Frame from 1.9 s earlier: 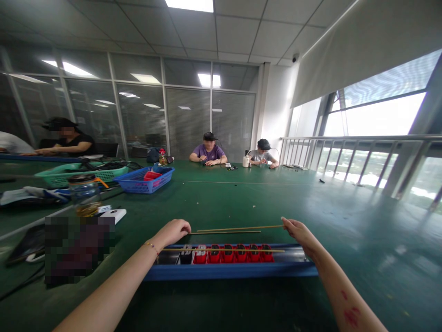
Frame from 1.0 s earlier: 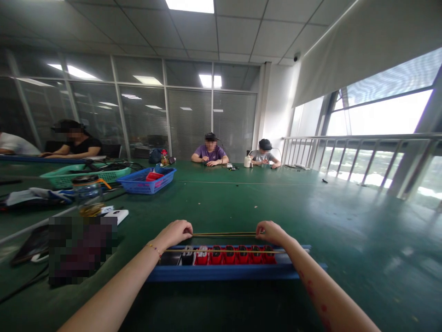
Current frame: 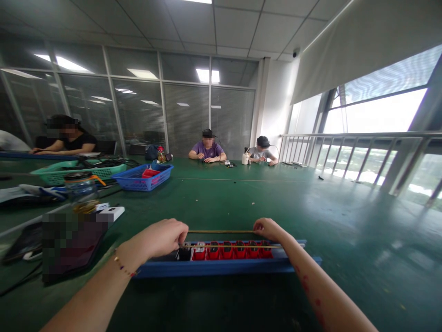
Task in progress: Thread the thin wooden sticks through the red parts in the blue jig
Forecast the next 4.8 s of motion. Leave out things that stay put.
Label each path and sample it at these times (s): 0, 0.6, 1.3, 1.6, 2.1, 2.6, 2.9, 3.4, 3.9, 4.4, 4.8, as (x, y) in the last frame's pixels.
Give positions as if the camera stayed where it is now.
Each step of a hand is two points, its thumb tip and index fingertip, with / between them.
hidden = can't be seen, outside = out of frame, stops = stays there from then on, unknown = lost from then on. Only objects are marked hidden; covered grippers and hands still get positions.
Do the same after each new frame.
thin wooden stick: (221, 232) (221, 232) (221, 232) (222, 232) (223, 224) (223, 241) (221, 241) (223, 241) (220, 240) (219, 204) (226, 227)
thin wooden stick: (221, 231) (221, 231) (221, 231) (221, 233) (223, 224) (224, 241) (224, 243) (223, 243) stops
thin wooden stick: (227, 246) (219, 229) (219, 231) (220, 232) (223, 223) (224, 243) (224, 244) (224, 245) (220, 246) stops
left hand: (174, 246)/(180, 247) (176, 224)/(176, 227) (185, 231)/(191, 230) (180, 234)/(187, 234) (185, 227)/(189, 224) (185, 237)/(185, 240) (185, 239)/(185, 240) (184, 241)/(187, 243) (181, 240)/(180, 245) (171, 206)/(173, 202) (190, 223)/(188, 226)
right hand: (256, 232)/(254, 232) (256, 218)/(254, 224) (257, 235)/(251, 231) (257, 237)/(253, 234) (262, 226)/(259, 224) (266, 241)/(262, 240) (266, 240)/(263, 239) (268, 243)/(261, 240) (268, 244)/(262, 242) (274, 234)/(268, 231) (273, 241)/(276, 250)

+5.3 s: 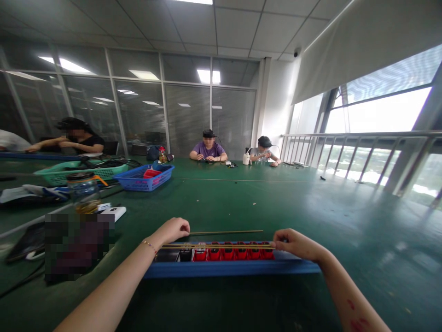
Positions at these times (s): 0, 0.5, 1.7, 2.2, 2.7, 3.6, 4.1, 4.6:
thin wooden stick: (221, 243) (242, 224) (220, 231) (222, 232) (222, 232) (228, 227) (227, 234) (227, 241)
thin wooden stick: (221, 247) (221, 247) (228, 246) (225, 231) (222, 231) (228, 228) (228, 235) (227, 241)
left hand: (190, 234)/(189, 235) (189, 233)/(190, 235) (179, 244)/(178, 248) (185, 229)/(185, 231) (189, 232)/(195, 228) (193, 228)/(193, 233) (189, 233)/(190, 235) (190, 238)/(189, 240)
right hand: (273, 245)/(276, 250) (291, 212)/(290, 222) (260, 234)/(257, 230) (260, 218)/(257, 223) (262, 234)/(256, 234) (268, 227)/(260, 223) (267, 228)/(266, 234) (266, 236)/(268, 237)

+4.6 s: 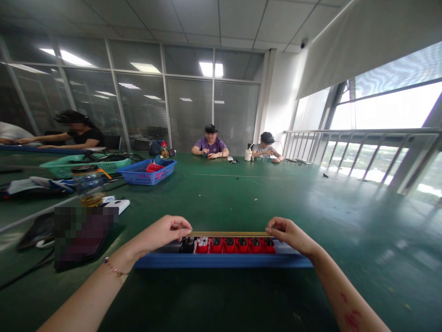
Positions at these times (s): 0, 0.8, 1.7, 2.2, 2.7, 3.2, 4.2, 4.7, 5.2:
thin wooden stick: (229, 232) (229, 236) (231, 232) (225, 217) (223, 226) stops
thin wooden stick: (229, 234) (229, 238) (226, 238) (226, 238) (223, 236) (236, 218) (220, 227) stops
thin wooden stick: (229, 235) (229, 240) (225, 240) (225, 240) (225, 240) (225, 240) (227, 239) (222, 224) (222, 225)
left hand: (192, 230)/(192, 233) (194, 233)/(191, 238) (194, 228)/(195, 229) (192, 215)/(190, 217) (191, 225)/(191, 227) (191, 214)/(192, 216) (183, 238)/(183, 241) (177, 220)/(177, 221) (189, 227)/(188, 227)
right hand: (268, 231)/(270, 232) (268, 235)/(267, 234) (268, 235)/(265, 235) (276, 233)/(275, 234) (274, 233)/(275, 240) (285, 213)/(282, 222) (254, 230)/(253, 226) (257, 227)/(257, 228) (256, 230)/(256, 228)

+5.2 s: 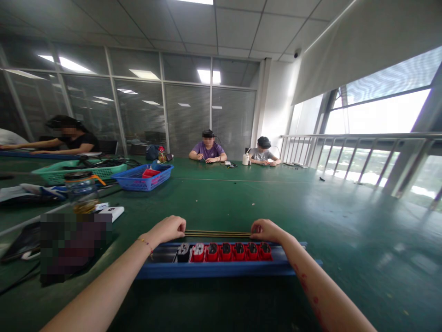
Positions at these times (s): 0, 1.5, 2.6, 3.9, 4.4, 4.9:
thin wooden stick: (219, 234) (225, 223) (220, 245) stops
thin wooden stick: (219, 232) (225, 224) (220, 247) stops
thin wooden stick: (219, 231) (225, 225) (220, 249) stops
left hand: (184, 234)/(183, 234) (190, 220)/(191, 223) (182, 229)/(180, 240) (180, 234)/(168, 245) (180, 233)/(169, 244) (180, 243)/(176, 248)
right hand: (253, 236)/(253, 233) (263, 219)/(260, 221) (271, 258)/(264, 246) (282, 277)/(265, 246) (280, 274)/(263, 243) (260, 242)/(260, 242)

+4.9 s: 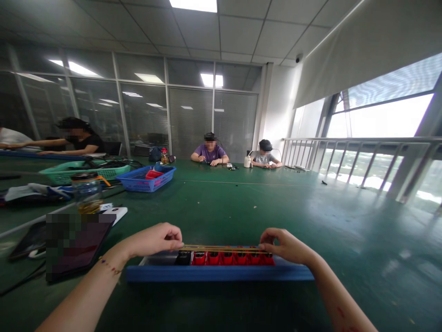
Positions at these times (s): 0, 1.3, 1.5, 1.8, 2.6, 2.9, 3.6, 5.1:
thin wooden stick: (222, 246) (221, 235) (221, 235) (219, 238) (219, 238) (219, 238) (219, 238) (225, 228)
thin wooden stick: (222, 248) (220, 249) (219, 248) (230, 239) (221, 236) (219, 236) (218, 237) (225, 228)
thin wooden stick: (222, 250) (222, 250) (222, 250) (222, 250) (222, 250) (222, 250) (226, 241) (224, 229)
left hand: (184, 245)/(179, 250) (183, 236)/(182, 237) (182, 236)/(184, 237) (182, 236)/(184, 237) (188, 238)/(185, 238) (188, 234)/(187, 235) (175, 232)/(174, 234) (190, 232)/(193, 229)
right hand: (262, 246)/(262, 245) (267, 249)/(272, 253) (267, 248)/(273, 252) (272, 225)/(277, 238) (253, 238)/(259, 236) (250, 238)/(254, 236) (252, 233)/(254, 236) (265, 230)/(261, 229)

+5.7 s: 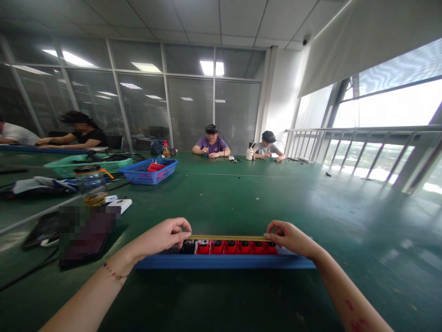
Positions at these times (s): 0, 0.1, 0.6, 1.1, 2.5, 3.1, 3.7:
thin wooden stick: (228, 236) (228, 236) (227, 236) (225, 222) (221, 229) stops
thin wooden stick: (228, 237) (228, 238) (227, 239) (223, 239) (232, 225) (222, 227) (219, 228)
thin wooden stick: (228, 239) (228, 240) (227, 241) (224, 241) (224, 241) (230, 240) (228, 222)
left hand: (192, 233)/(191, 235) (191, 234)/(190, 235) (189, 234)/(187, 238) (181, 207)/(182, 206) (188, 215)/(189, 217) (182, 242)/(182, 238) (180, 216)/(180, 218)
right hand: (266, 236)/(268, 236) (266, 237)/(268, 237) (266, 237)/(266, 238) (269, 236)/(266, 235) (276, 219)/(278, 226) (258, 228)/(260, 227) (258, 222)/(258, 224)

